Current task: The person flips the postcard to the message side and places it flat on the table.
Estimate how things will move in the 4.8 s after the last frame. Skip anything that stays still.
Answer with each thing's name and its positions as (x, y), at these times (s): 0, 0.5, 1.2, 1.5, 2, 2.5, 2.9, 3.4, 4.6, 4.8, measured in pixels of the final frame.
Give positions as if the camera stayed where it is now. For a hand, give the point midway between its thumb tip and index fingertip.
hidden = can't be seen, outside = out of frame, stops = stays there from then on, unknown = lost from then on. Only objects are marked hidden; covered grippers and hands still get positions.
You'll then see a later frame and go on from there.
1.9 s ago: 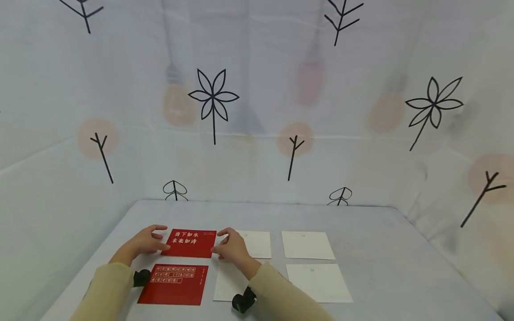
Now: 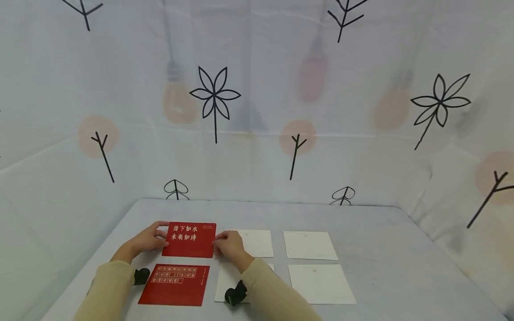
right hand: (220, 242) (220, 234) (223, 231) (222, 230) (221, 231) (220, 232) (219, 234) (219, 237) (218, 239) (216, 242)

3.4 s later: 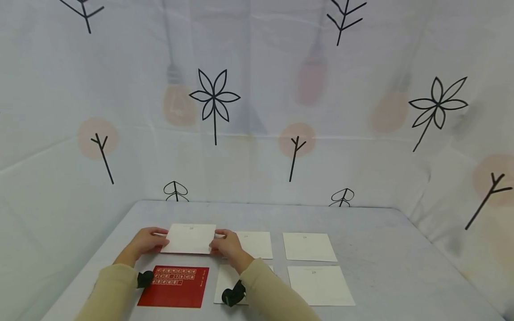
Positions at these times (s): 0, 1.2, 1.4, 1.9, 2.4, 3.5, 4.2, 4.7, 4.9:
red postcard with boxed characters and a white back: (174, 286) (174, 286) (174, 286) (174, 286) (174, 286) (174, 286) (175, 281) (175, 265) (176, 261)
left hand: (172, 239) (169, 241) (168, 242) (169, 249) (164, 264) (160, 283) (161, 274) (157, 265) (156, 262)
right hand: (219, 239) (217, 241) (216, 244) (209, 252) (203, 263) (210, 283) (211, 282) (208, 274) (209, 270)

